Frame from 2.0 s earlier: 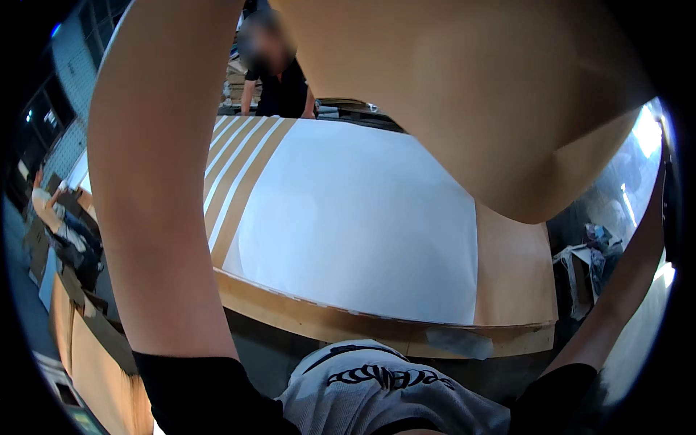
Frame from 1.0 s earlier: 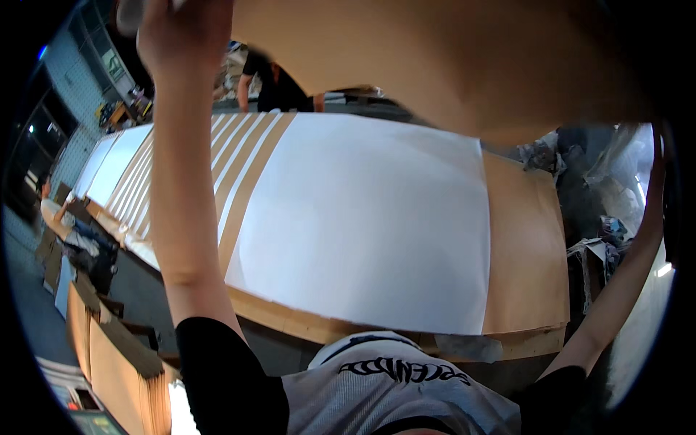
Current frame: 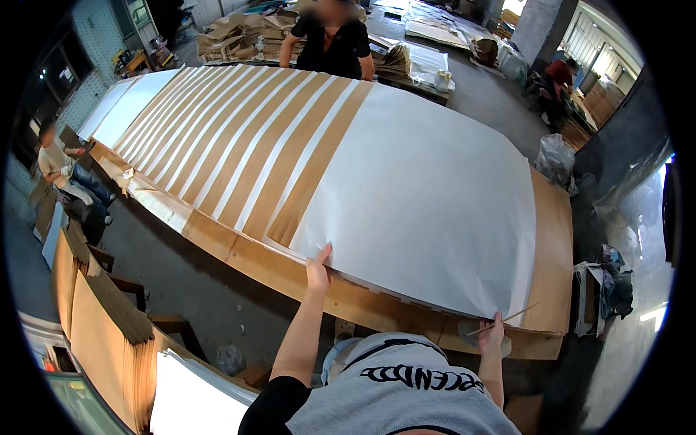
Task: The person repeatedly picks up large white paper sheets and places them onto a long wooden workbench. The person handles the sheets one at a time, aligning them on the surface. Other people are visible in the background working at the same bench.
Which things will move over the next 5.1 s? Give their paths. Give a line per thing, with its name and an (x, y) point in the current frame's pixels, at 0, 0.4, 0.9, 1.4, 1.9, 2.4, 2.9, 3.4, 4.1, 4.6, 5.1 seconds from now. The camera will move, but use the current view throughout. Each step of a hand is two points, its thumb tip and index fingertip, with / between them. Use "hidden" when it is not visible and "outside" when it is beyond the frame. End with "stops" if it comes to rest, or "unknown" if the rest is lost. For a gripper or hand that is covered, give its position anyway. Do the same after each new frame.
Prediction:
thin wooden stick: (505, 319) (506, 318) (507, 318) (506, 320) (500, 326) (502, 321) (510, 329) (505, 327) (500, 341) (504, 349) (482, 432)
large white paper sheet: (422, 201) (423, 202) (421, 202) (423, 205) (424, 208) (423, 220) (425, 224) (431, 218) (431, 211) (472, 210) (472, 210)
large brown paper sheet: (321, 158) (316, 162) (315, 169) (315, 172) (317, 175) (320, 167) (322, 160) (326, 150) (327, 151) (327, 151) hidden
left hand: (328, 247)/(324, 237) (323, 246)/(322, 244) (290, 246)/(293, 251) (290, 247)/(293, 253) (289, 246)/(290, 254) (340, 273)/(341, 268) (334, 274)/(337, 268) (331, 273)/(331, 268) (328, 273)/(329, 270) (402, 279)/(405, 277) (517, 367)/(517, 367)
right hand: (501, 313)/(496, 310) (502, 311)/(497, 308) (504, 310)/(500, 308) (505, 312)/(499, 308) (503, 314)/(499, 310) (498, 314)/(495, 312) (508, 321)/(500, 321) (500, 321)/(493, 324) (496, 349)/(494, 350) (498, 364)/(493, 365) outside

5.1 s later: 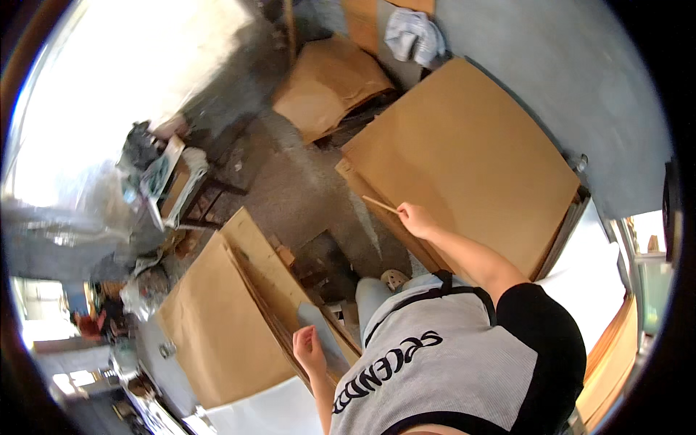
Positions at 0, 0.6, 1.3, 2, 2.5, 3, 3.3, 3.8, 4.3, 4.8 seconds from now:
thin wooden stick: (384, 206) (429, 130) (449, 134) (438, 116) (427, 116) (429, 123) (450, 140) (508, 270) (500, 278) (438, 210)
large brown paper sheet: (468, 163) (468, 163) (471, 168) (476, 175) (474, 175) (473, 179) (456, 184) (455, 195) (459, 200) (454, 194)
left hand: (314, 332)/(314, 330) (355, 156)/(356, 154) (363, 152)/(370, 149) (358, 146)/(360, 147) (381, 134)/(382, 135) (380, 149)/(377, 155) (376, 148)/(379, 154) (386, 201)/(386, 207) (385, 209)/(385, 216) (399, 219)/(397, 226)
right hand: (401, 213)/(401, 211) (438, 144)/(436, 139) (453, 145)/(451, 142) (443, 124)/(442, 126) (437, 132)/(433, 127) (436, 137)/(433, 133) (454, 155)/(455, 152) (503, 286)/(505, 286) (500, 302)/(502, 299) (452, 227)/(451, 219)

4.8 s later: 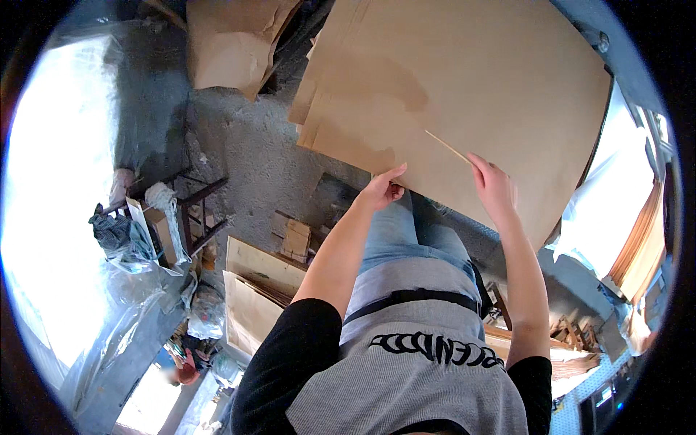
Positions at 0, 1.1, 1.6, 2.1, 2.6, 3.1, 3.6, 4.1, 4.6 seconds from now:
thin wooden stick: (451, 149) (433, 133) (539, 232) (512, 217) (474, 197) (421, 173) (486, 182) (468, 125) (424, 38)
large brown paper sheet: (457, 98) (467, 86) (482, 97) (481, 80) (423, 64) (432, 56) (442, 71) (441, 64) (373, 58)
large white paper sheet: (609, 190) (609, 190) (621, 205) (627, 188) (605, 133) (537, 88) (549, 108) (547, 99) (543, 82)
left hand: (403, 166)/(403, 173) (393, 166)/(396, 171) (371, 156)/(375, 165) (372, 161)/(373, 167) (392, 162)/(391, 166) (398, 164)/(398, 171) stops
right hand: (477, 170)/(472, 157) (446, 164)/(447, 159) (564, 227)/(557, 223) (604, 213)/(601, 215) (516, 148)/(513, 131) (445, 183)/(443, 167) (487, 196)/(488, 176) (560, 168)/(552, 156) (450, 100)/(456, 70)

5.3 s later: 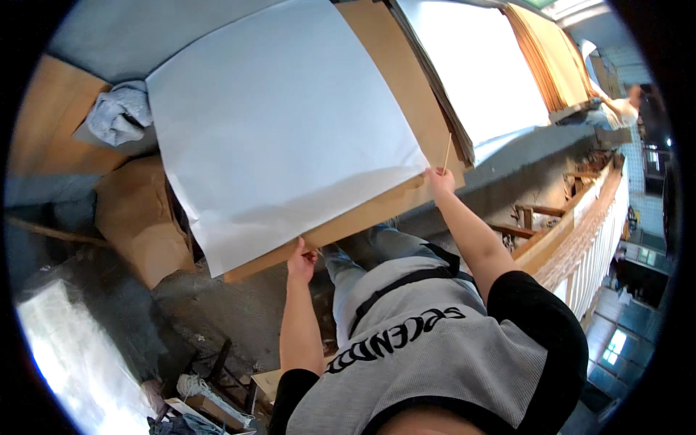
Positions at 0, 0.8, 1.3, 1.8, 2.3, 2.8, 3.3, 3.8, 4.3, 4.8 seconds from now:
thin wooden stick: (447, 156) (452, 206) (465, 204) (467, 204) (461, 205) (459, 208) (460, 204) (503, 189) hidden hidden
large brown paper sheet: (370, 212) (190, 192) (196, 204) (198, 213) (187, 179) (184, 176) (224, 189) stops
large white paper sheet: (283, 130) (315, 130) (326, 130) (326, 134) (317, 120) (313, 119) (314, 120) (345, 124) (391, 121) (380, 115)
left hand: (300, 240)/(308, 244) (302, 254)/(304, 255) (272, 255)/(279, 260) (264, 257)/(269, 258) (264, 259)/(269, 260) (263, 260)/(268, 261) (300, 253)/(317, 253) (375, 218)/(382, 225) (418, 239)/(411, 246) (428, 224)/(430, 191)
right hand: (429, 170)/(434, 169) (454, 180)/(453, 181) (460, 180)/(462, 181) (462, 178)/(462, 180) (459, 182)/(460, 187) (456, 183)/(457, 187) (457, 178)/(457, 181) (498, 186)/(492, 185) (488, 212)/(492, 203) (490, 201)/(489, 188)

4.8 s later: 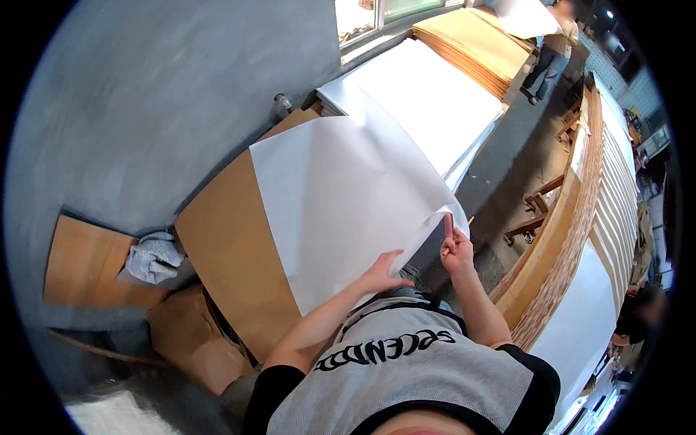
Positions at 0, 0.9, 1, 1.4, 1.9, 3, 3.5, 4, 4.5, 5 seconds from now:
thin wooden stick: hidden (454, 228) (451, 220) (423, 203) hidden (456, 202) (439, 214) (437, 215) (429, 230) (422, 244)
large brown paper sheet: (234, 256) (234, 256) (234, 256) (234, 256) (234, 256) (234, 256) (218, 337) (244, 325) (237, 326) (231, 303)
large white paper sheet: (348, 201) (338, 189) (318, 198) (313, 216) (309, 219) (318, 223) (311, 239) (310, 245) (316, 251) (315, 254)
left hand: (406, 275)/(400, 247) (280, 227)/(288, 221) (251, 251)/(257, 242) (271, 319)/(286, 317) (351, 317)/(340, 316) (319, 336)/(310, 336) (303, 344)/(303, 346) (301, 347)/(303, 349) (302, 350)/(304, 352) (299, 342)/(307, 342)
right hand: (456, 228)/(451, 217) (456, 255)/(455, 257) (453, 244)/(450, 249) (423, 217)/(420, 223) (411, 179)/(411, 181) (446, 214)/(448, 217) (432, 224)/(432, 226) (432, 224)/(432, 225) (438, 232)/(442, 233) (415, 256)/(416, 264)

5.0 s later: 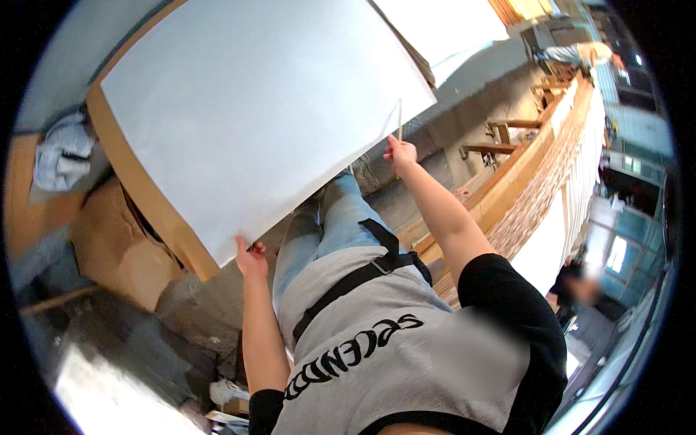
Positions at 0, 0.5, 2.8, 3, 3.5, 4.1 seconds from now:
thin wooden stick: (400, 125) (396, 123) (478, 376) (439, 326) (425, 316) (420, 320)
large brown paper sheet: (141, 190) (148, 171) (620, 275) (580, 254) (566, 244) (559, 240)
large white paper sheet: (266, 114) (267, 93) (563, 323) (522, 302) (515, 290) (513, 285)
left hand: (237, 236)/(247, 235) (229, 239)/(240, 239) (571, 241)/(563, 242) (539, 225)/(533, 225) (535, 217)/(531, 216) (530, 214)/(526, 214)
right hand: (390, 137)/(388, 147) (382, 134)/(381, 140) (485, 364)/(479, 355) (446, 324)/(441, 318) (431, 314)/(425, 312) (426, 316)/(419, 315)

